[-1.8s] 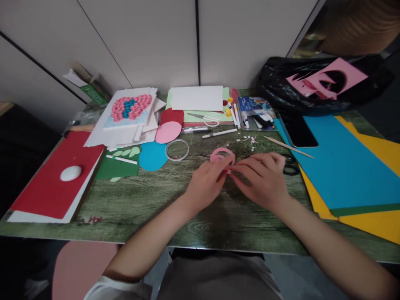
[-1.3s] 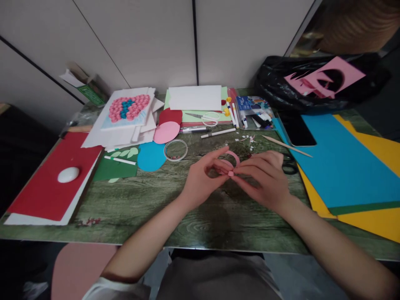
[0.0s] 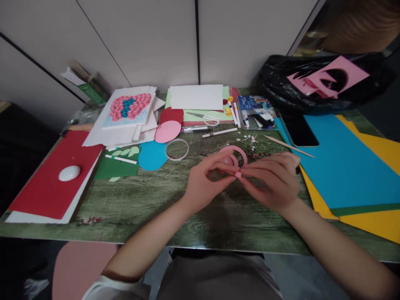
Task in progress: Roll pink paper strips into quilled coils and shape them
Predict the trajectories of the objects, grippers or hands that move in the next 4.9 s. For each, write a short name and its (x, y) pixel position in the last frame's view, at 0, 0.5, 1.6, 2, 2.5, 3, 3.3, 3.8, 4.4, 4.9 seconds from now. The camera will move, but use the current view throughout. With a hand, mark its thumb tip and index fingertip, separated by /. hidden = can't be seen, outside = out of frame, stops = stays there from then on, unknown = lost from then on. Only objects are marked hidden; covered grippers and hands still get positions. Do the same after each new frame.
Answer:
left hand: (236, 179)/(232, 153) (235, 178)/(233, 157) (237, 178)/(234, 158) (238, 182)/(234, 158) (237, 178)/(236, 160) (240, 183)/(237, 161) stops
right hand: (241, 174)/(242, 174) (240, 174)/(241, 173) (239, 174)/(238, 172) (237, 177)/(234, 172) stops

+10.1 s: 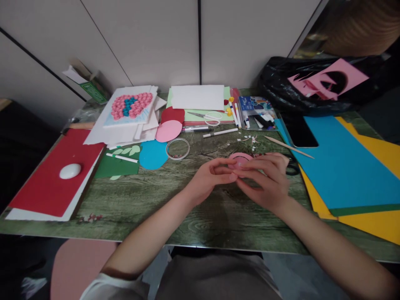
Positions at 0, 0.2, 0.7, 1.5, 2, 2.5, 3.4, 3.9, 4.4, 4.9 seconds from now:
right hand: (237, 175)/(238, 172) (237, 176)/(239, 175) (236, 176)/(234, 174) (235, 177)/(234, 173) (236, 176)/(235, 173) (235, 176)/(232, 173) (232, 176)/(229, 172) (233, 176)/(230, 171) (233, 177)/(230, 174) (235, 175)/(234, 171)

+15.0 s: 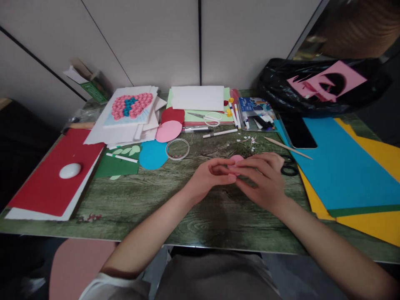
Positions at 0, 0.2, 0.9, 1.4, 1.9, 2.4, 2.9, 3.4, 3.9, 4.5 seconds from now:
pink spiral paper strip: (236, 161) (237, 160) (238, 161) (238, 162) (239, 163) (238, 163) (239, 162) (239, 169) (237, 166) (240, 176)
left hand: (237, 179)/(236, 164) (238, 179)/(237, 164) (238, 181)/(237, 163) (236, 178)/(236, 163) (237, 178)/(236, 163) (237, 177)/(236, 162) (238, 179)/(237, 166) (239, 177)/(238, 168) (239, 180)/(233, 174) (240, 179)/(232, 175)

